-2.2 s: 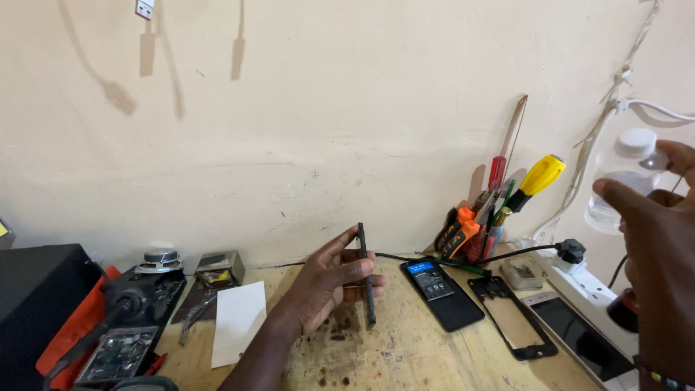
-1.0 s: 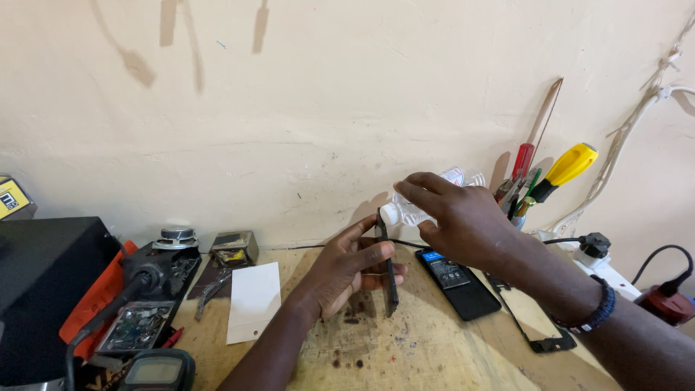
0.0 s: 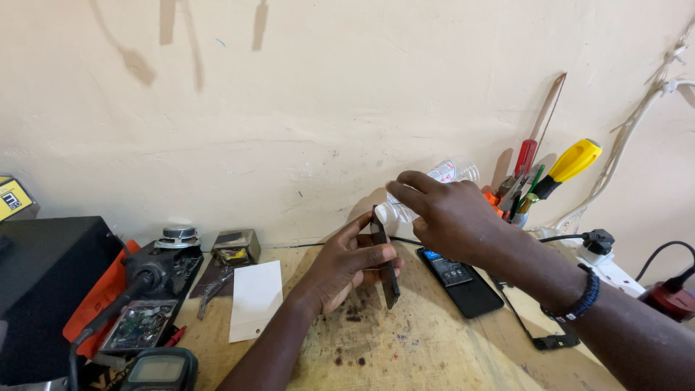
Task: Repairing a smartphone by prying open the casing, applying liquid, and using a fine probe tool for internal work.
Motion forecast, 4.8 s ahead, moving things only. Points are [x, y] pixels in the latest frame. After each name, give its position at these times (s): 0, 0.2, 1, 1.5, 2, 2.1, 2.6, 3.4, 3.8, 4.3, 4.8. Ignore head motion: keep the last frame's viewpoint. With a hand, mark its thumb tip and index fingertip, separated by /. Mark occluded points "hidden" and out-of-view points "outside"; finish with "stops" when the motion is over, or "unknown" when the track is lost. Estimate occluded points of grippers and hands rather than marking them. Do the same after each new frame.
black smartphone: [386, 257] [385, 257] [382, 254] [382, 254] [383, 252] [382, 254] [385, 260] [385, 258] [384, 260] [372, 254] [371, 252]
clear plastic bottle with white cap: [427, 193] [427, 193] [425, 195] [427, 200] [573, 171] [640, 165] [570, 202] [562, 208] stops
thin metal needle probe: hidden hidden hidden hidden hidden hidden hidden [655, 170] [535, 191] [414, 212] [411, 217]
left hand: [397, 249]/[377, 211] [398, 249]/[378, 210] [397, 245]/[374, 208] [395, 243]/[369, 207] [390, 246]/[370, 208] [387, 245]/[371, 210] [395, 256]/[374, 213] [400, 264]/[381, 205] [402, 265]/[381, 203] [396, 253]/[372, 198] [380, 209]/[372, 192]
right hand: [425, 219]/[389, 189] [423, 219]/[388, 190] [421, 221]/[388, 191] [422, 227]/[390, 196] [568, 165]/[592, 138] [645, 154]/outside [562, 186]/[579, 182] [618, 186]/[614, 186] [469, 190]/[445, 193] [406, 220]/[398, 210] [402, 232]/[396, 223]

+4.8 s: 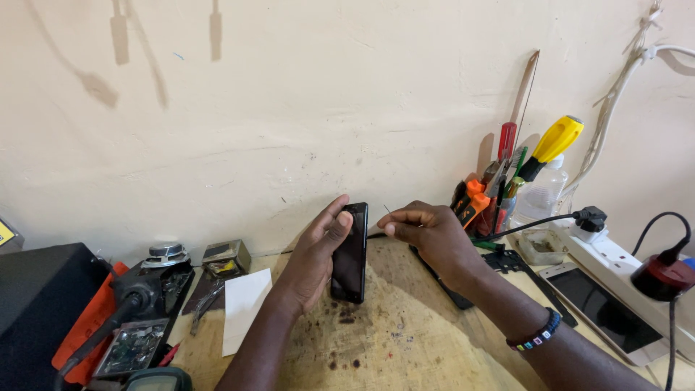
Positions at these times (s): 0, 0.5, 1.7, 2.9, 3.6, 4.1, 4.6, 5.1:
black smartphone: [350, 253] [351, 255] [348, 259] [340, 258] [346, 256] [353, 248] [362, 253] [364, 256]
thin metal needle probe: [389, 213] [392, 219] [378, 237] [371, 237] [377, 216] [370, 216] stops
left hand: [351, 209]/[348, 192] [342, 207]/[349, 191] [344, 205]/[353, 196] [301, 194]/[342, 192] [369, 239]/[340, 201] [361, 238]/[343, 198] [372, 245]/[355, 193] [376, 247]/[358, 195]
right hand: [380, 229]/[375, 221] [383, 236]/[381, 227] [382, 243]/[378, 235] [380, 240]/[371, 233] [379, 221]/[374, 211] [382, 205]/[386, 198] [380, 205]/[378, 197] [376, 211]/[377, 203]

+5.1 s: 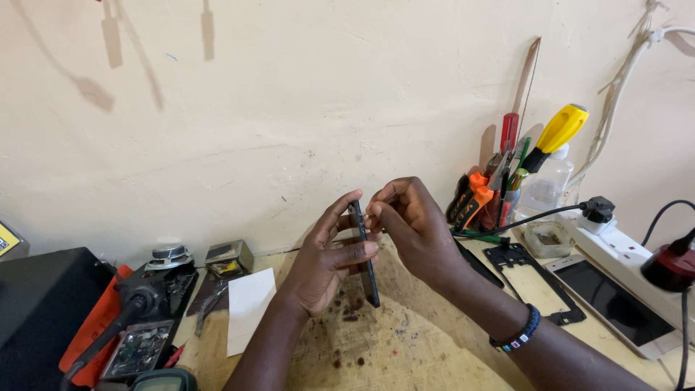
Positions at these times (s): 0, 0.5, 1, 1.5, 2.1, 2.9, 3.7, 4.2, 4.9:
thin metal needle probe: [369, 216] [368, 222] [368, 227] [369, 230] [366, 235] stops
left hand: [376, 244]/[358, 191] [377, 243]/[354, 190] [377, 246]/[350, 189] [377, 249]/[347, 192] [378, 252]/[343, 191] [379, 257]/[345, 194] stops
right hand: [376, 208]/[377, 199] [379, 212]/[378, 205] [377, 215]/[378, 207] [376, 215]/[374, 209] [371, 228]/[373, 217] [372, 228]/[378, 219] stops

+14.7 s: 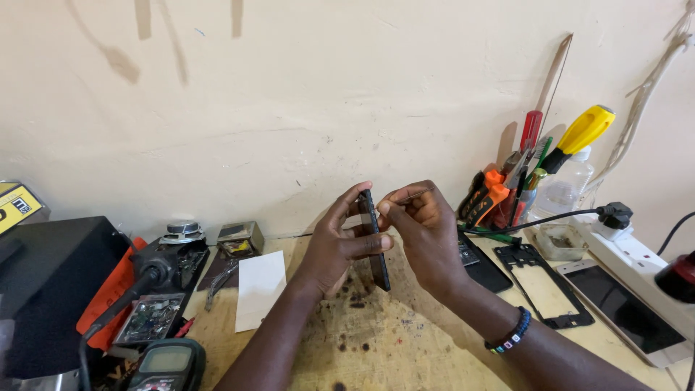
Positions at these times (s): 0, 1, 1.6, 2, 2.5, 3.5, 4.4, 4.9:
thin metal needle probe: [379, 210] [379, 210] [379, 214] [379, 213] [380, 212] [381, 209] [380, 217] [400, 205]

